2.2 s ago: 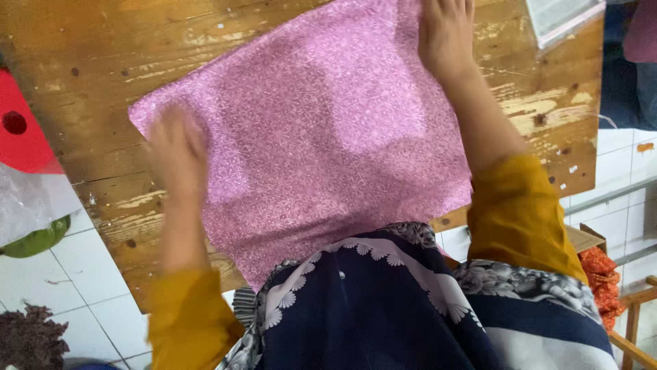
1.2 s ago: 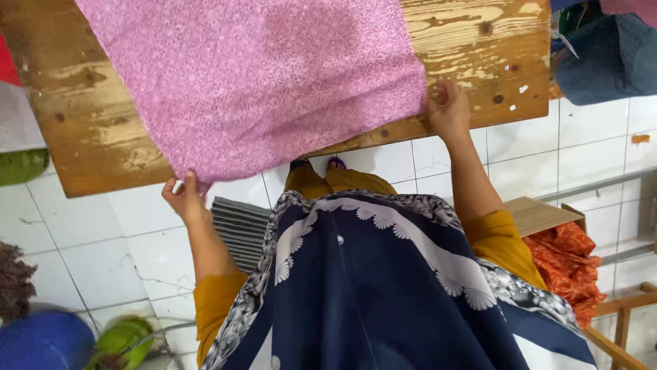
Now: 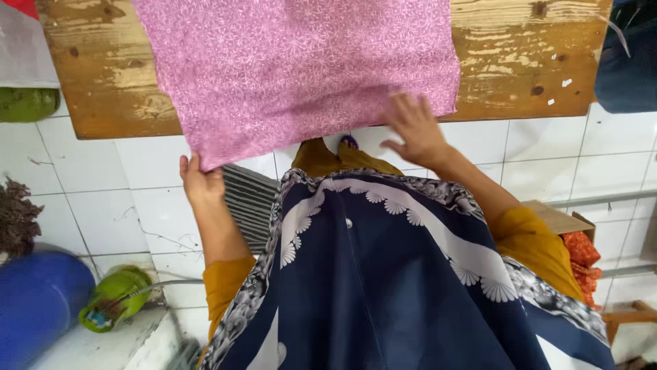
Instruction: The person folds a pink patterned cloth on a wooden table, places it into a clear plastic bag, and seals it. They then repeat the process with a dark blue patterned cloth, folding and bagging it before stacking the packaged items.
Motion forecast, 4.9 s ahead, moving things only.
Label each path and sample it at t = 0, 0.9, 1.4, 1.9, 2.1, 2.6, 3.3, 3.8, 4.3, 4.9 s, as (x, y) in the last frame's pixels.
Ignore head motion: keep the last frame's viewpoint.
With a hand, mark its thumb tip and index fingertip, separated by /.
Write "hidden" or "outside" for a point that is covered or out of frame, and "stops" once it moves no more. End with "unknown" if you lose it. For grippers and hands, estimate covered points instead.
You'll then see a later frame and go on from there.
pink patterned cloth: (303, 57) (290, 30) (286, 41) (276, 49) (254, 48) (272, 30) outside outside outside (299, 5)
left hand: (191, 156)/(179, 156) (178, 134)/(178, 137) (335, 144)/(334, 112) (325, 144)/(319, 112) (308, 139)/(306, 112) (189, 137)/(196, 123) outside outside outside (166, 12)/outside
right hand: (382, 147)/(381, 116) (407, 102)/(401, 96) (449, 100)/(464, 88) (434, 88)/(435, 63) (414, 91)/(410, 54) (432, 83)/(435, 78) outside outside outside outside

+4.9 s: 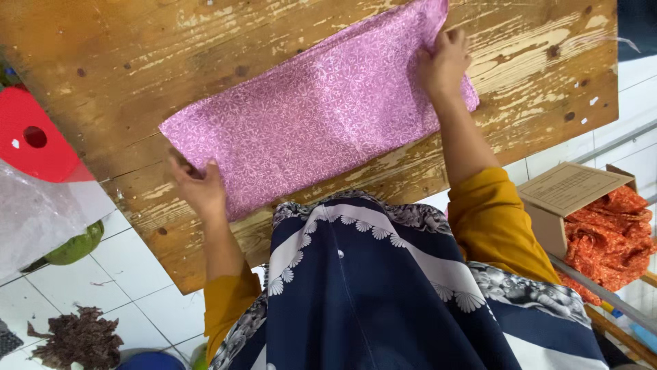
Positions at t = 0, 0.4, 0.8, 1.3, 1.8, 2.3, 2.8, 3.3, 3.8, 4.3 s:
pink patterned cloth: (323, 113) (344, 77) (344, 70) (339, 71) (334, 68) (323, 84) (360, 48) (362, 37) (356, 48) (358, 9)
left hand: (210, 162)/(170, 156) (232, 159)/(222, 159) (248, 127)/(229, 123) (241, 146)/(215, 138) (229, 148)/(226, 143) (195, 161)/(177, 149) outside (297, 63)/(267, 25) (302, 67)/(288, 50) (314, 72)/(326, 53)
right hand: (424, 58)/(443, 35) (426, 11)/outside (436, 41)/(453, 3) outside (307, 186)/(287, 151) (310, 185)/(285, 171) (391, 80)/(382, 77) (455, 44)/(471, 26) outside outside

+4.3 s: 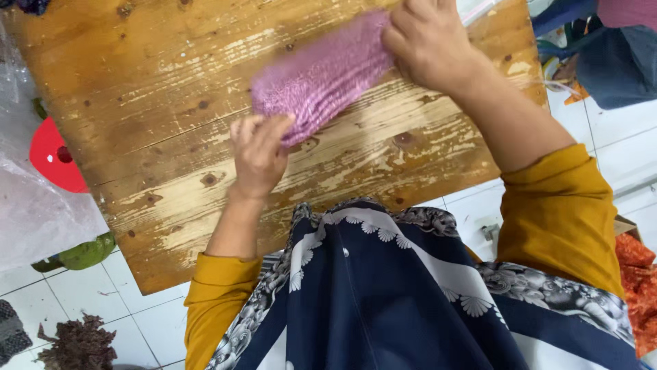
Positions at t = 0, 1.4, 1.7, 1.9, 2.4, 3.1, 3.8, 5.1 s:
pink patterned cloth: (323, 79) (381, 125) (386, 121) (390, 125) (389, 154) (374, 178) (362, 88) (362, 88)
left hand: (285, 128)/(291, 116) (295, 105)/(293, 77) (298, 101)/(288, 68) (296, 112)/(290, 86) (298, 165)/(284, 150) (303, 135)/(280, 118) (262, 86)/(241, 72) (244, 51)/(251, 45)
right hand: (405, 51)/(407, 51) (412, 128)/(416, 115) (433, 141)/(445, 134) (410, 128)/(414, 128) (402, 117)/(406, 112) (403, 135)/(412, 140) (424, 26)/(432, 12) (288, 38)/(289, 29)

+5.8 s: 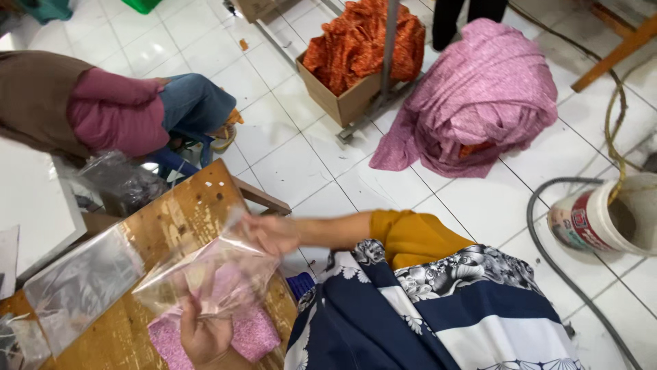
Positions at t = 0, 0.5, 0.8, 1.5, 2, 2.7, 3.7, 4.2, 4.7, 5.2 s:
clear plastic bag: (210, 272) (232, 240) (249, 266) (294, 305) (282, 296) (328, 285) (257, 307) (199, 284) outside outside
left hand: (186, 304)/(184, 273) (229, 303)/(234, 295) (227, 303)/(231, 309) (261, 337)/(263, 324) (266, 324)/(260, 317) (299, 308)/(274, 306) outside outside outside outside
right hand: (245, 223)/(231, 246) (272, 214)/(269, 212) (286, 274)/(279, 252) (286, 313)/(285, 309) (286, 309)/(283, 305) (320, 280)/(303, 269) (266, 354)/(232, 365) outside outside (258, 338)/(241, 337)

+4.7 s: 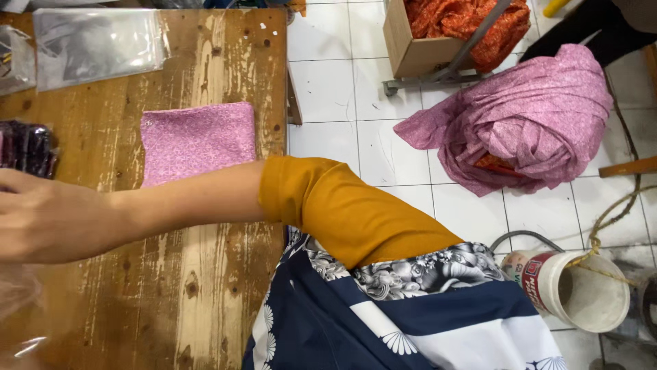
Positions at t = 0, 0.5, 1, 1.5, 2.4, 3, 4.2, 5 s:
pink patterned cloth: (198, 144) (198, 144) (198, 144) (215, 202) (220, 168) (215, 161) (206, 154) (207, 171)
clear plastic bag: (20, 298) (145, 244) (151, 278) (163, 288) (170, 261) stops
left hand: (75, 285)/(43, 283) (161, 285)/(136, 274) (163, 306)/(137, 307) (234, 309)/(213, 309) (210, 208)/(212, 213) (202, 204)/(203, 208) (193, 190)/(195, 201) (213, 202)/(201, 199)
right hand: outside (157, 203)/(140, 195) (223, 272)/(185, 266) (232, 155)/(223, 140) (218, 137)/(217, 131) (209, 124)/(211, 127) (211, 123)/(207, 124) (212, 158)/(204, 157)

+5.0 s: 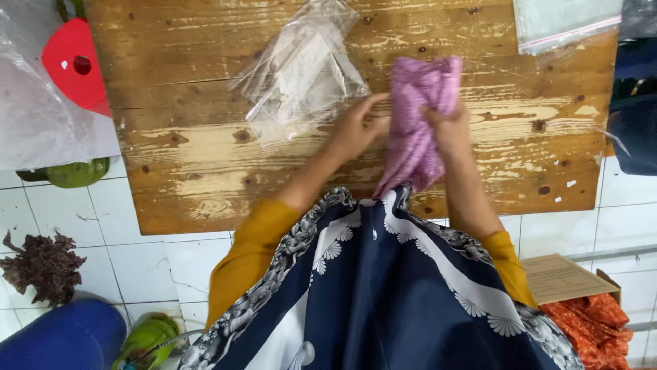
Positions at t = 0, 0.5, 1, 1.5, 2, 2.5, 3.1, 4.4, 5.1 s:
pink patterned cloth: (419, 121) (435, 182) (425, 213) (428, 221) (346, 184) (336, 172) (336, 158) (346, 147) (343, 144)
clear plastic bag: (303, 74) (277, 79) (217, 59) (285, 75) (269, 69) (280, 68) (303, 70) (345, 62) (350, 70)
left hand: (377, 119)/(377, 102) (262, 125)/(266, 119) (139, 65)/(139, 47) (287, 149)/(298, 138) (284, 143)/(295, 128) (277, 149)/(287, 129) (288, 152)/(307, 143) (304, 101)/(286, 81) (307, 107)/(286, 82)
right hand: (426, 110)/(426, 100) (447, 183)/(461, 155) (434, 219)/(455, 184) (429, 226)/(439, 209) (351, 196)/(350, 181) (334, 164)/(336, 139) (324, 140)/(328, 114) (346, 134)/(349, 97) (354, 144)/(351, 122)

